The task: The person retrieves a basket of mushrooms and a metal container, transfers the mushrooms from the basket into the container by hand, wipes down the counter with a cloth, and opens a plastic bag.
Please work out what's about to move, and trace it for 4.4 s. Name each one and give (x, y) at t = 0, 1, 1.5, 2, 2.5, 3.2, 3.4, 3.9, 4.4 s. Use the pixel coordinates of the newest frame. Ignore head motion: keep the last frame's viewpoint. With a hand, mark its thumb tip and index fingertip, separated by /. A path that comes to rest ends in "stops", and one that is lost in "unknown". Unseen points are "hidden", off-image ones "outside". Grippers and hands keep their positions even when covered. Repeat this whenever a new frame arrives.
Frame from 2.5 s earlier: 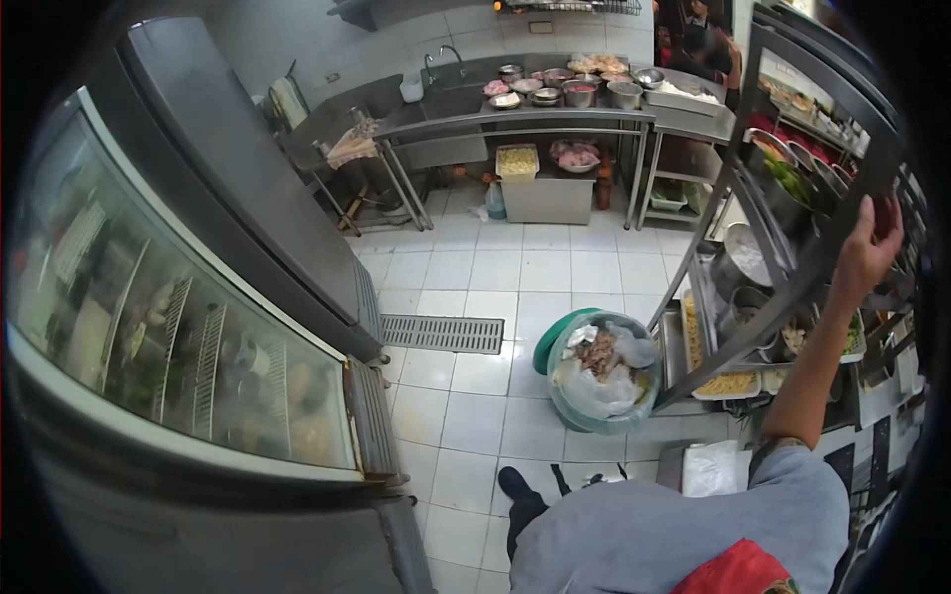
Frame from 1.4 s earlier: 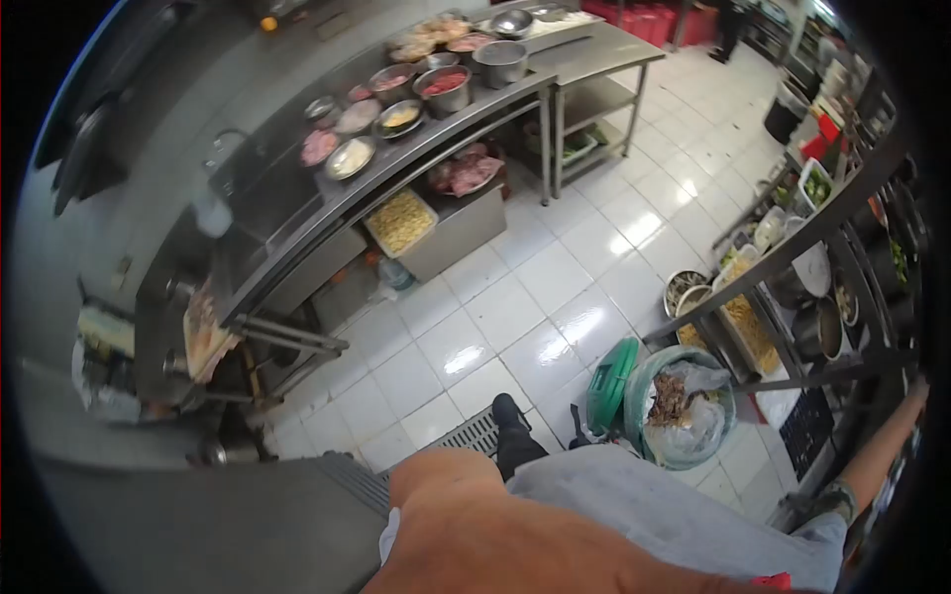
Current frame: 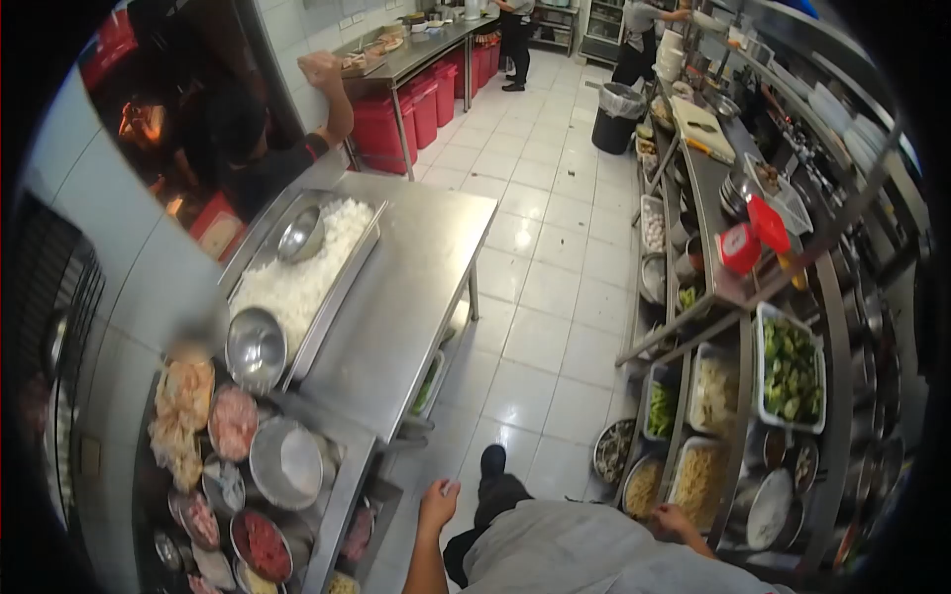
left hand: (458, 487)/(448, 484) (514, 171)/(505, 167) (507, 173)/(498, 175) (483, 149)/(475, 152) (460, 122)/(453, 126) (465, 124)/(460, 127) (473, 123)/(468, 126) (498, 112)/(495, 118) (500, 116)/(498, 122)
right hand: (651, 511)/(649, 513) (662, 253)/(661, 257) (659, 242)/(658, 245) (633, 179)/(632, 183) (575, 187)/(573, 190) (577, 199)/(575, 203) (581, 195)/(579, 200) (580, 206)/(579, 212) (587, 207)/(586, 212)

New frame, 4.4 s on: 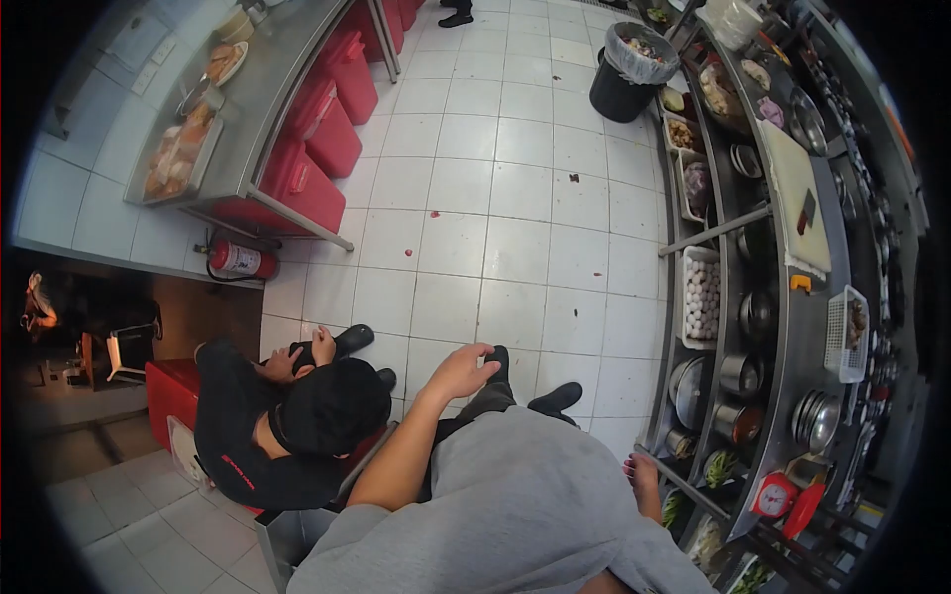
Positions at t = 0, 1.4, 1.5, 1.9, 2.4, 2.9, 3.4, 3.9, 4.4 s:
left hand: (498, 365)/(491, 349) (689, 457)/(692, 441) (701, 478)/(704, 464) (677, 591)/(675, 587) outside outside outside outside outside
right hand: (633, 456)/(630, 456) outside/(700, 583) outside/(697, 593) outside (541, 589)/(545, 582) outside outside outside outside

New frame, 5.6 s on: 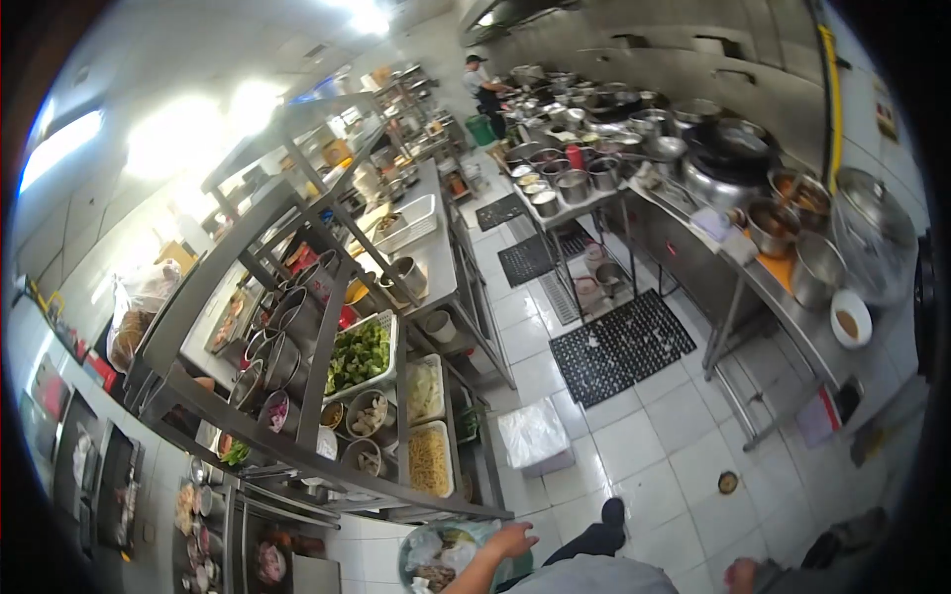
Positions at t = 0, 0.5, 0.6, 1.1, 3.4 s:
left hand: (540, 539)/(532, 526) (566, 420)/(558, 414) (556, 390)/(548, 386) (518, 334)/(509, 337) unknown
right hand: (739, 560)/(734, 563) (728, 442)/(726, 449) (726, 442)/(723, 449) (649, 314)/(649, 317) unknown

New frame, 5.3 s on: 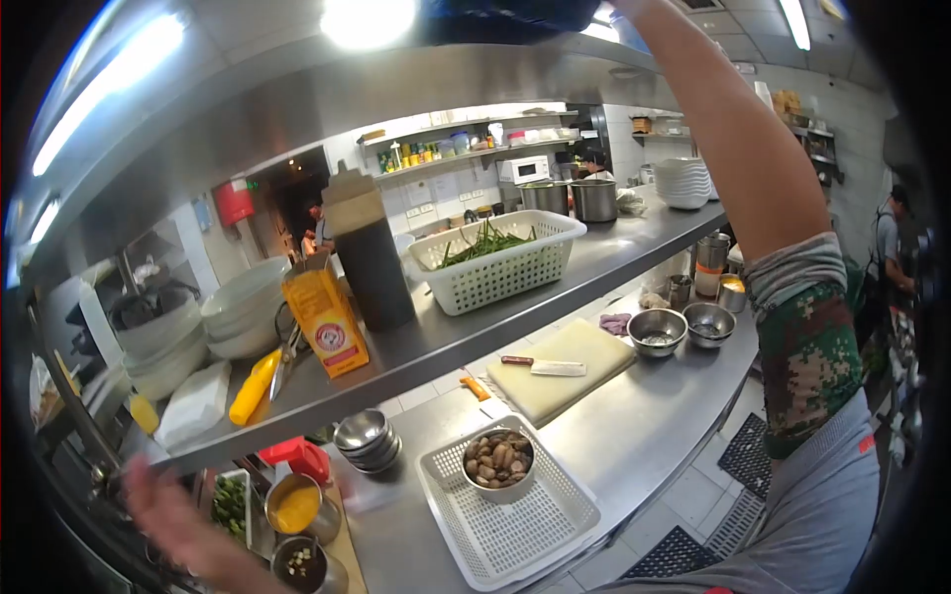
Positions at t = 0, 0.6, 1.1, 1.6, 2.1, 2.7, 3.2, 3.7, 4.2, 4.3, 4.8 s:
blue plastic bag: hidden (679, 280) (401, 559) (380, 547) (382, 548) (376, 546) (372, 546) (388, 545) (388, 546) (388, 546) (378, 559)

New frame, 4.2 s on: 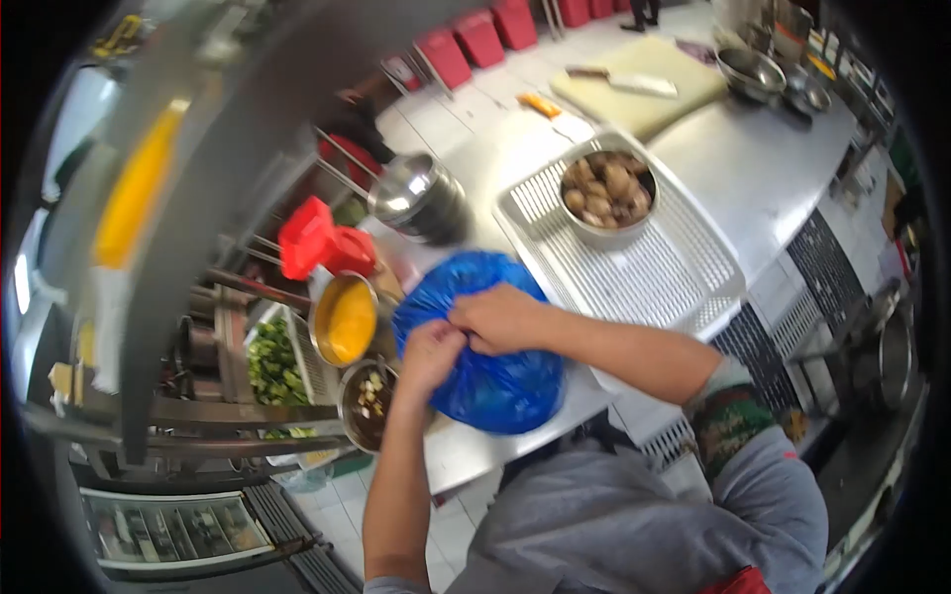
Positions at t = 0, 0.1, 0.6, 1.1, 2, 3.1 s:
blue plastic bag: (481, 349) (481, 350) (473, 375) (468, 362) stops
black-handled scissors: (230, 30) (230, 30) (230, 30) (219, 76) (497, 332) (491, 343)
left hand: (459, 335)/(461, 336) (459, 334)/(458, 331) (437, 330)/(443, 331) (442, 326)/(444, 321) (450, 326)/(448, 309) (429, 315)/(431, 304)
right hand: (474, 338)/(464, 325) (474, 340)/(464, 327) (348, 428)/(298, 402) (147, 115)/(173, 94) (492, 352)/(504, 337) (459, 337)/(462, 337)

